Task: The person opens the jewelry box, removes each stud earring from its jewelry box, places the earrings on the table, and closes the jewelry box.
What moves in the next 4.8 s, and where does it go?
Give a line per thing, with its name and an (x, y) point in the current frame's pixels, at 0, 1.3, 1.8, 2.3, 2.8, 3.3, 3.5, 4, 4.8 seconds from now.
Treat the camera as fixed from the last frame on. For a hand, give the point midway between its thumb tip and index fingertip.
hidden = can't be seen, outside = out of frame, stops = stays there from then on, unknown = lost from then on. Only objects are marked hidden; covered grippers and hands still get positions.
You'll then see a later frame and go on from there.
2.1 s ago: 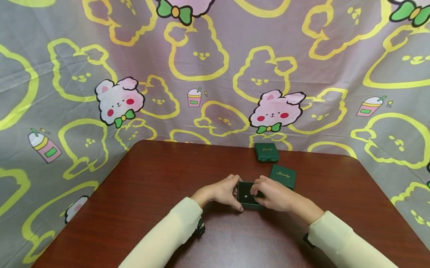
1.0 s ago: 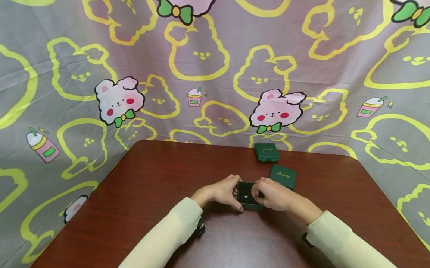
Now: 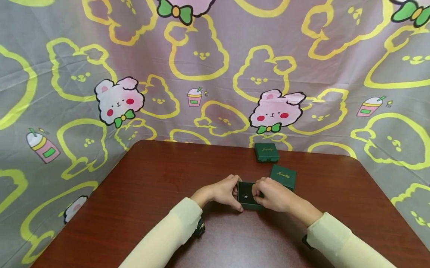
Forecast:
right hand: (256, 200) (256, 198) (256, 197) (255, 196) (255, 193) (255, 182) (255, 179) (257, 171) (252, 173)

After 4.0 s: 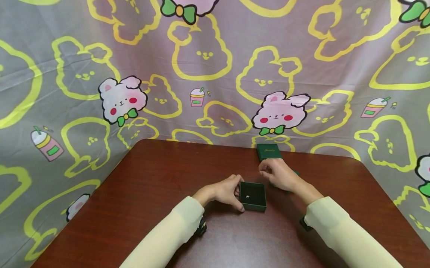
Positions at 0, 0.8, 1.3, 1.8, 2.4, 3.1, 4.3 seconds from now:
right hand: (259, 173) (254, 174) (253, 176) (254, 177) (259, 175) (264, 183) (254, 199)

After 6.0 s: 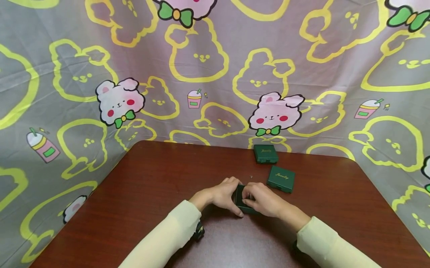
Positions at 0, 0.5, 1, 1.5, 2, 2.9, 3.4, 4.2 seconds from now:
right hand: (243, 202) (244, 202) (245, 201) (245, 201) (245, 200) (246, 199) (246, 200) (251, 197)

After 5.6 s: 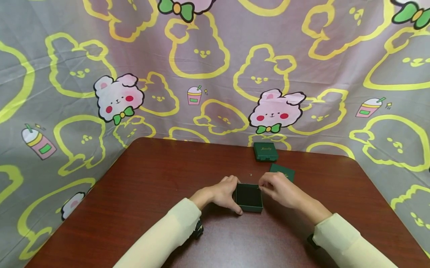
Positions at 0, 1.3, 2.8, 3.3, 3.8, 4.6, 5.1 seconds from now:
right hand: (259, 188) (260, 181) (250, 177) (257, 175) (265, 173) (277, 176) (278, 177)

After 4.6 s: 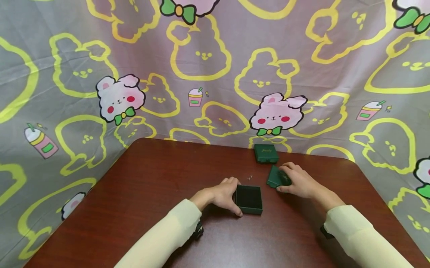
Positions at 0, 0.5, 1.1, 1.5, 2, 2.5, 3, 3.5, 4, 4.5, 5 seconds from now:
green jewelry box lid: (280, 177) (280, 177) (279, 178) (280, 178) (276, 177) (261, 181) (249, 188) (242, 194) stops
green jewelry box base: (249, 199) (249, 200) (249, 199) (249, 200) (249, 200) (249, 200) (248, 206) (246, 208) stops
right hand: (278, 178) (279, 179) (277, 178) (278, 179) (273, 177) (261, 183) (251, 189) (245, 195) stops

